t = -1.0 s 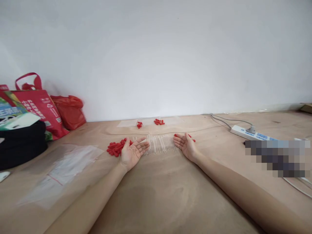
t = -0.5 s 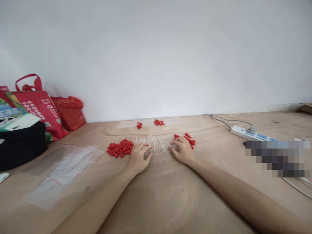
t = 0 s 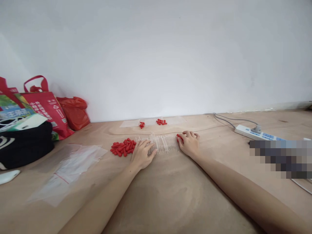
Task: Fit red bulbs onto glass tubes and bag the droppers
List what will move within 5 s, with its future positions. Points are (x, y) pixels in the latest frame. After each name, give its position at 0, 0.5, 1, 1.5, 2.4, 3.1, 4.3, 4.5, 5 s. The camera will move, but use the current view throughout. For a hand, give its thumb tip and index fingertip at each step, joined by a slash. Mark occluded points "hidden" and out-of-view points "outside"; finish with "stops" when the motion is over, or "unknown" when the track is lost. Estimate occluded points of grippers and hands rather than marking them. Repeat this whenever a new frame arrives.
left hand: (156, 150)/(155, 145) (154, 146)/(154, 144) (152, 142)/(151, 141) (153, 140)/(152, 142) (153, 152)/(153, 153) (151, 154)/(159, 150) (153, 154)/(159, 152) (152, 155)/(160, 153) (151, 156)/(160, 154)
right hand: (180, 138)/(178, 136) (183, 139)/(181, 138) (187, 139)/(183, 136) (186, 137)/(184, 137) (167, 152)/(167, 151) (167, 154)/(164, 151) (166, 153)/(164, 153) (167, 154)/(164, 154) (166, 156)/(164, 157)

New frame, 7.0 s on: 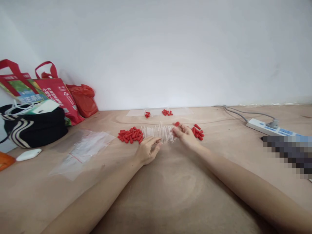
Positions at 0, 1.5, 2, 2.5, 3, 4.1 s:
red rubber bulb: (176, 124) hidden (198, 126) stops
clear glass tube: (171, 133) hidden (206, 134) stops
red rubber bulb: hidden (188, 141) (171, 145) (172, 144) (175, 137) (173, 143)
clear glass tube: hidden hidden hidden (158, 124) (165, 141) (164, 143)
left hand: (161, 144)/(162, 141) (158, 129)/(157, 127) (160, 125)/(156, 121) (155, 125)/(155, 126) (158, 143)/(162, 143) (159, 144)/(163, 143)
right hand: (174, 127)/(174, 126) (189, 132)/(193, 130) (172, 145)/(182, 143) (168, 146)/(170, 144) (175, 139)/(178, 140) (172, 144)/(169, 144)

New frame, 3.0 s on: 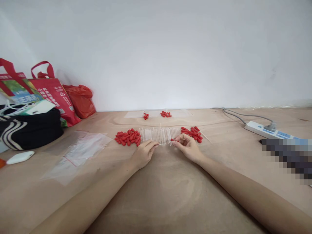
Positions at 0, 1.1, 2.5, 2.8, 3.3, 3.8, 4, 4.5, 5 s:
red rubber bulb: (173, 140) (171, 145) (172, 146) (171, 148) (172, 149) (171, 138) (171, 138) (199, 125) (199, 129)
clear glass tube: (163, 144) (162, 146) (163, 146) (163, 148) (163, 149) (163, 142) (163, 143) (206, 133) hidden
left hand: (156, 146)/(160, 146) (157, 148)/(161, 146) (158, 148)/(160, 146) (159, 149)/(159, 150) (162, 150)/(161, 152) (160, 145)/(161, 149) (162, 148)/(163, 147) (156, 145)/(157, 143) (156, 146)/(158, 145)
right hand: (173, 142)/(176, 143) (170, 148)/(167, 147) (169, 149)/(168, 148) (169, 151)/(168, 151) (168, 152)/(167, 152) (165, 146)/(166, 143) (165, 141)/(165, 141) (197, 128)/(200, 128) (199, 128)/(203, 130)

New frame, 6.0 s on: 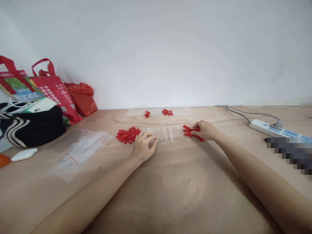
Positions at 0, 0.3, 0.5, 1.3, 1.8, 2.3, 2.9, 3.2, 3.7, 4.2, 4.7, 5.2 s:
red rubber bulb: hidden (197, 127) (196, 127) (177, 131) (174, 139) (171, 143) (171, 146) (172, 145) (174, 147) (175, 144) stops
clear glass tube: hidden hidden hidden (157, 129) (161, 140) (163, 144) (164, 147) (165, 145) stops
left hand: (156, 141)/(157, 139) (160, 134)/(158, 130) (161, 131)/(158, 131) (159, 128)/(157, 131) (156, 142)/(158, 142) (159, 145)/(161, 146) (161, 147)/(163, 147) (161, 146)/(164, 146) (162, 147)/(165, 148) (163, 146)/(165, 146) (160, 145)/(161, 146) (160, 145)/(161, 146)
right hand: (192, 132)/(195, 131) (197, 131)/(195, 128) (196, 129)/(196, 127) (178, 134)/(178, 133) (175, 142)/(169, 139) (173, 145)/(167, 143) (170, 148)/(167, 148) (171, 147)/(168, 148) (169, 149)/(170, 149) (169, 147)/(170, 148) (170, 147)/(169, 146) (170, 145)/(166, 146)

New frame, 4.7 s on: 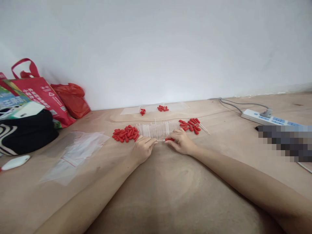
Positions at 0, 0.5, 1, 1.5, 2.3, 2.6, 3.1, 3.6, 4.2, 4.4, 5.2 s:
red rubber bulb: (169, 139) (169, 139) (169, 142) (168, 143) (197, 115) (196, 118) stops
clear glass tube: (161, 140) (161, 140) (162, 143) (161, 143) (204, 124) (204, 127) stops
red rubber bulb: hidden hidden hidden hidden hidden hidden (196, 124) (171, 134) (170, 134) (171, 135) (168, 139)
clear glass tube: hidden hidden hidden hidden hidden hidden hidden hidden (154, 114) (161, 135) (161, 140)
left hand: (156, 142)/(158, 143) (156, 142)/(158, 143) (158, 143)/(158, 145) (158, 144)/(159, 145) (156, 140)/(155, 134) (156, 140)/(155, 135) (156, 140)/(155, 138) (156, 121)/(152, 121) (155, 113)/(155, 114) (154, 136)/(156, 138) (158, 141)/(161, 141)
right hand: (166, 143)/(166, 142) (166, 141)/(163, 142) (166, 145)/(165, 144) (165, 146)/(163, 145) (198, 118)/(197, 118) (196, 119)/(200, 117) (195, 128)/(195, 129) (167, 136)/(169, 136) (170, 137)/(166, 135) (170, 137)/(167, 136) (168, 141)/(164, 141)

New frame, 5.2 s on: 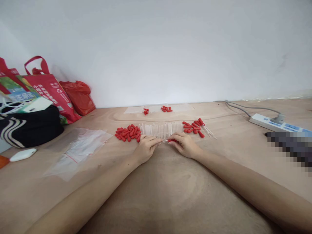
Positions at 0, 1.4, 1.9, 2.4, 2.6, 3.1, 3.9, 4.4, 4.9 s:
red rubber bulb: (171, 140) (171, 144) (173, 144) (173, 144) (175, 134) (205, 111) (199, 120) stops
clear glass tube: (163, 141) (165, 144) (165, 144) (165, 144) (165, 140) (207, 126) (207, 131) stops
right hand: (170, 142)/(167, 142) (168, 147)/(169, 145) (170, 147)/(171, 146) (169, 147)/(169, 146) (170, 137)/(173, 131) (203, 112)/(203, 110) (197, 120)/(195, 121) stops

